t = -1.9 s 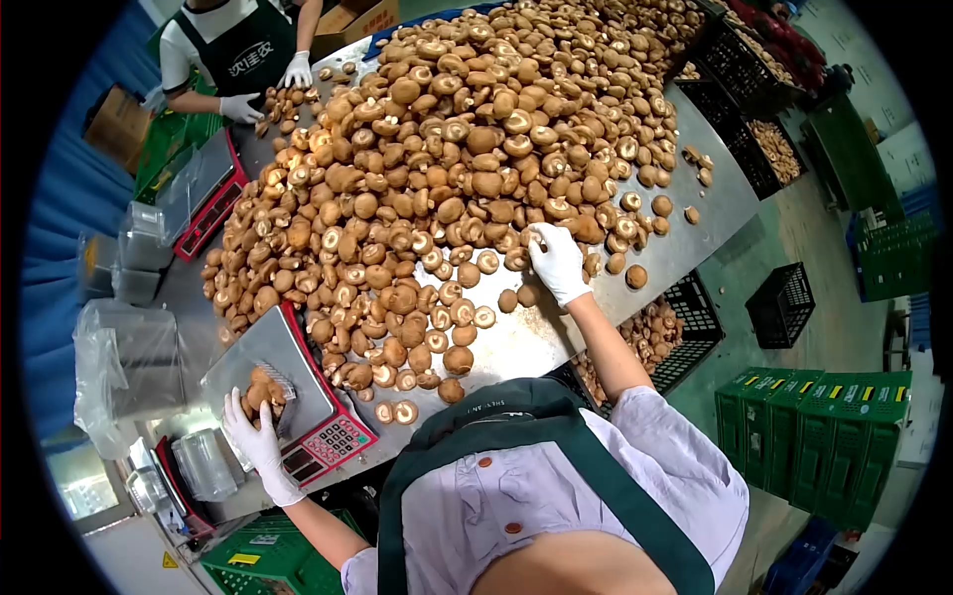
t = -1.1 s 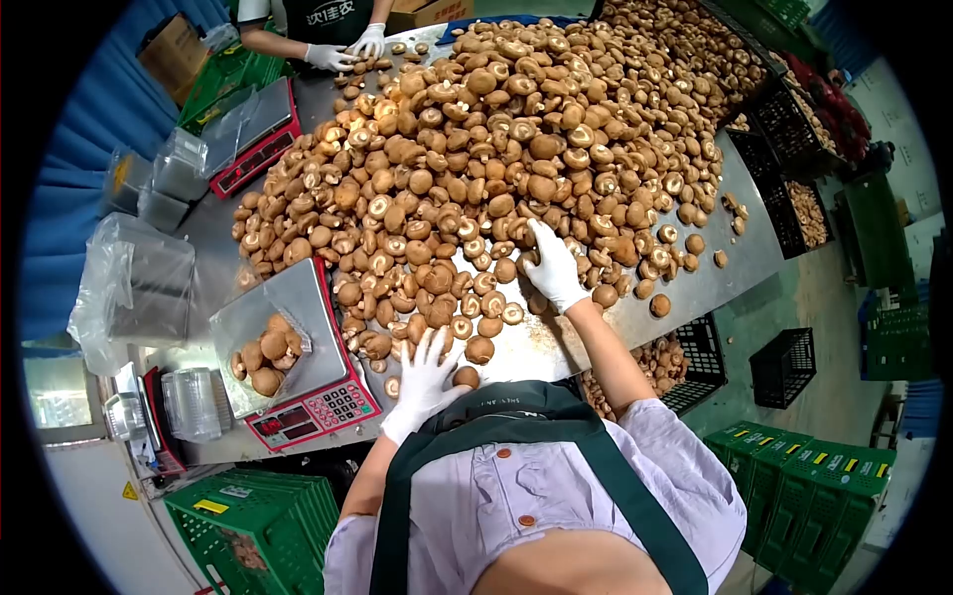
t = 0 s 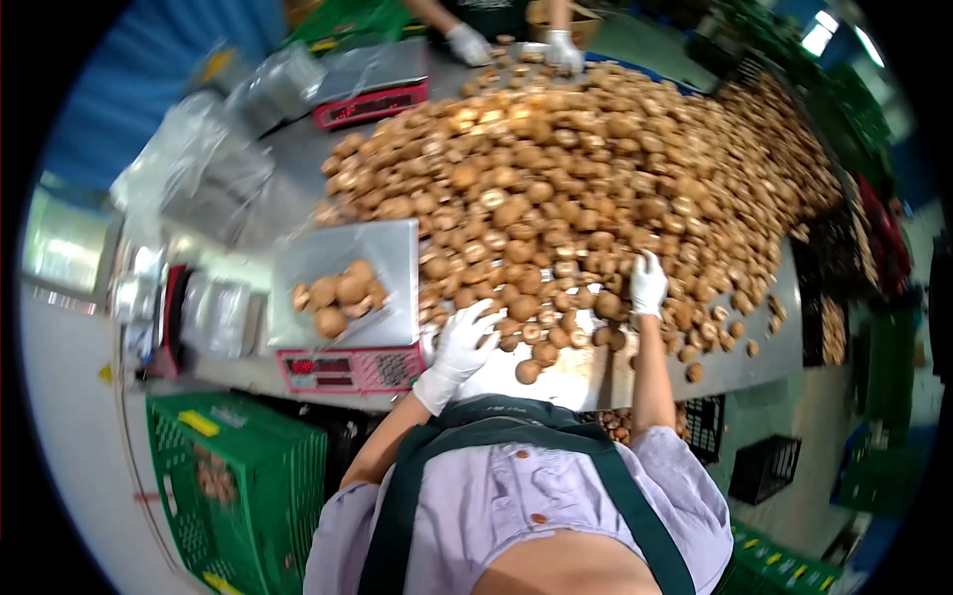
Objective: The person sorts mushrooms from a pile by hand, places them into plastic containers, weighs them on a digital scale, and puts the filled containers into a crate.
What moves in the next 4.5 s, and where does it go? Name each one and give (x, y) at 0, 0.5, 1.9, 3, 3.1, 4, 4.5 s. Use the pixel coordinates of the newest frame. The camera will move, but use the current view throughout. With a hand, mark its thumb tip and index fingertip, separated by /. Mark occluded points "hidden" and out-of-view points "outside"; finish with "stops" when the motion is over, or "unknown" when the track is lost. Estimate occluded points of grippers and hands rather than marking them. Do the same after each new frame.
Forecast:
clear plastic clamshell container: (340, 296) (340, 296) (340, 296) (322, 284) (326, 288) (350, 374) (316, 394)
handful of brown mushrooms: (335, 300) (335, 300) (335, 300) (335, 300) (335, 300) (344, 375) (302, 400)
left hand: (497, 334)/(497, 315) (457, 351)/(464, 331) (232, 317)/(219, 307) (242, 266)/(258, 245) (252, 282)/(264, 261) (310, 359)/(297, 345) (290, 449)/(273, 386)
right hand: (639, 257)/(643, 252) (515, 303)/(519, 269) (487, 268)/(492, 253) (454, 221)/(462, 213) (425, 236)/(428, 226) (402, 330)/(392, 329) (373, 398)/(356, 375)

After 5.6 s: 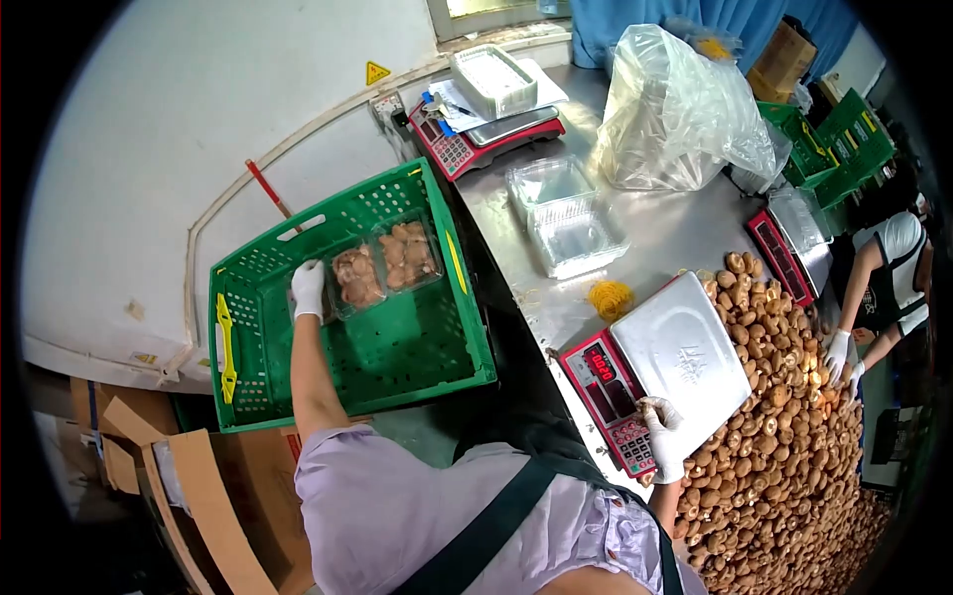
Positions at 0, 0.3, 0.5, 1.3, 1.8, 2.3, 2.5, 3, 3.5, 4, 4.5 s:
clear plastic clamshell container: (570, 231) (570, 231) (570, 231) (610, 141) (713, 405) (732, 440) stops
handful of brown mushrooms: (368, 328) (309, 296) (309, 296) hidden hidden hidden hidden hidden hidden hidden hidden
handful of brown mushrooms: hidden hidden hidden hidden hidden hidden (746, 543) (729, 576) (707, 584) (703, 581) (711, 586)
left hand: (320, 261)/(317, 264) (481, 216)/(478, 211) (607, 253)/(611, 232) (614, 160)/(614, 149) (692, 416)/(704, 408) (718, 534)/(734, 528) (710, 531)/(727, 526) (721, 530)/(717, 536) (710, 542)/(690, 560) (701, 547)/(689, 556) (710, 549)/(698, 559)
right hand: (646, 406)/(641, 400) (652, 408)/(647, 403) (652, 411)/(647, 406) (691, 509)/(687, 506) (675, 543)/(671, 540) (720, 557)/(715, 556) outside/(714, 589) (700, 583)/(697, 589) (704, 584)/(712, 583) outside outside

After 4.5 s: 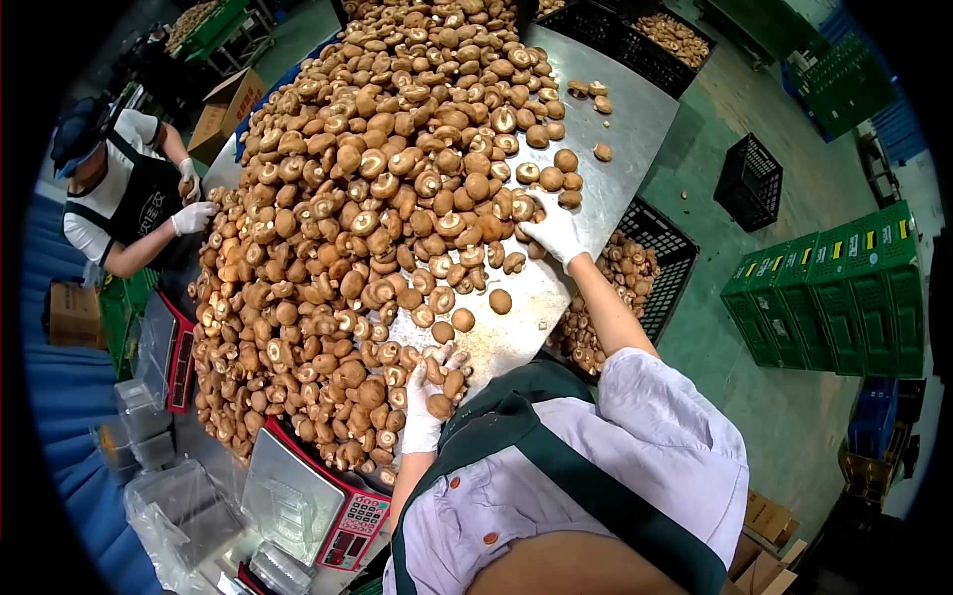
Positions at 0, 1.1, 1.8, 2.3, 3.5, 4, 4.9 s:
handful of brown mushrooms: (444, 384) (427, 375) (278, 534) (280, 521) stops
left hand: (419, 363)/(450, 343) (378, 374)/(415, 347) (268, 533)/(256, 523) (276, 482)/(260, 477) (453, 277)/(453, 261) (392, 351)/(429, 341) (408, 378)/(440, 336)
right hand: (521, 225)/(529, 193) (449, 333)/(432, 315) (500, 231)/(502, 216) (477, 259)/(475, 251) (486, 243)/(494, 220) (422, 380)/(409, 356) (452, 330)/(443, 320)

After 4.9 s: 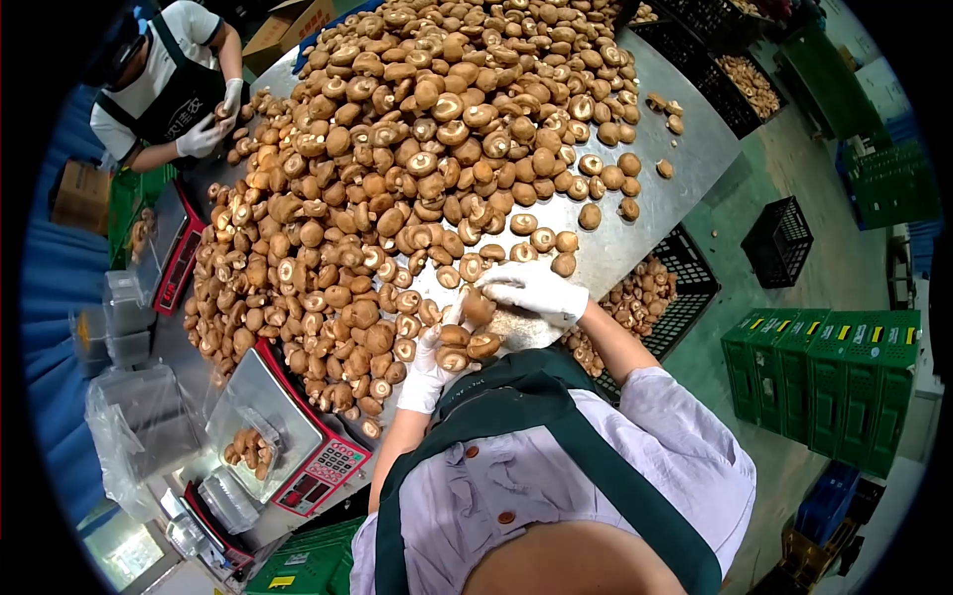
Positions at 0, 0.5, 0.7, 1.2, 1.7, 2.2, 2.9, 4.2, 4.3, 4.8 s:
handful of brown mushrooms: (466, 338) (462, 337) (463, 334) (461, 334) (456, 309) (223, 452) (248, 460) hidden hidden hidden
left hand: (432, 332)/(470, 298) (428, 329)/(461, 316) (426, 318)/(465, 311) (436, 315)/(462, 309) (470, 322)/(448, 289) (227, 444)/(193, 446) (215, 496)/(209, 475) (253, 465)/(225, 448) (252, 472)/(231, 453) (259, 475)/(220, 470)
right hand: (490, 295)/(481, 283) (511, 221)/(512, 211) (483, 235)/(488, 207) (474, 314)/(445, 295) (484, 236)/(457, 246) (515, 215)/(506, 209) (490, 243)/(488, 227) (266, 336)/(265, 319) (270, 326)/(266, 311) (255, 318)/(253, 321)

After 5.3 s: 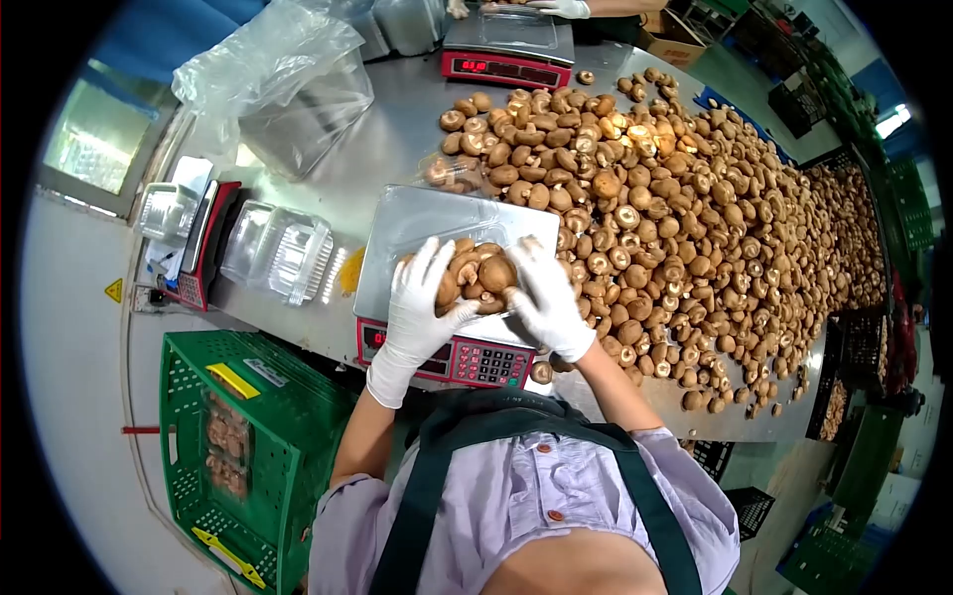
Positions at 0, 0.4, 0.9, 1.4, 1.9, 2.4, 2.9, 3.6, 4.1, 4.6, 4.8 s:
clear plastic clamshell container: (468, 274) (468, 274) (468, 274) (468, 274) (468, 274) (468, 274) (468, 274) (468, 274) (468, 274) (466, 281) (459, 295)
brown shiitake mushroom: hidden hidden hidden hidden hidden hidden (560, 196) (552, 223) (505, 278) stops
left hand: (473, 306)/(446, 247) (360, 202)/(345, 189) (369, 191)/(365, 180) (457, 306)/(448, 263) (462, 305)/(440, 254) (465, 304)/(441, 257) (460, 304)/(440, 261) (451, 296)/(437, 259) (426, 282)/(429, 257) (356, 198)/(364, 186) (390, 276)/(386, 242)
right hand: (511, 292)/(515, 251) (587, 263)/(593, 235) (578, 272)/(578, 249) (616, 207)/(625, 191) (606, 207)/(616, 197) (578, 203)/(577, 193) (557, 210)/(566, 186) (572, 226)/(571, 215) (500, 324)/(491, 317) (591, 275)/(588, 262) (580, 274)/(579, 252)

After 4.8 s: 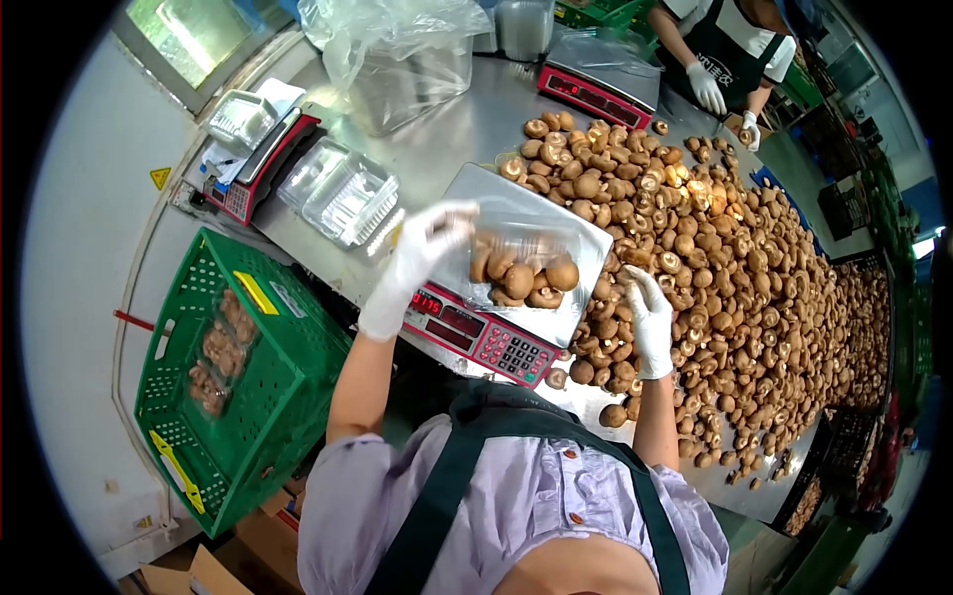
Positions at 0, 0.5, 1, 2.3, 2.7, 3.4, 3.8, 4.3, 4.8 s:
clear plastic clamshell container: (521, 268) (524, 269) (495, 355) (156, 427) (187, 424) (164, 424) hidden hidden hidden
left hand: (466, 231)/(469, 202) (469, 303)/(467, 294) (447, 339)/(429, 313) (147, 440)/(149, 428) (210, 418)/(206, 415) (362, 217)/(357, 201) (352, 203)/(352, 212) (355, 217)/(357, 211) (352, 206)/(356, 193)
right hand: (625, 286)/(628, 268) (575, 315)/(578, 307) (567, 328)/(565, 326) (398, 371)/(393, 366) (408, 354)/(404, 349) (476, 359)/(478, 353) (564, 399)/(566, 397) (611, 415)/(609, 411) (626, 421)/(622, 419)

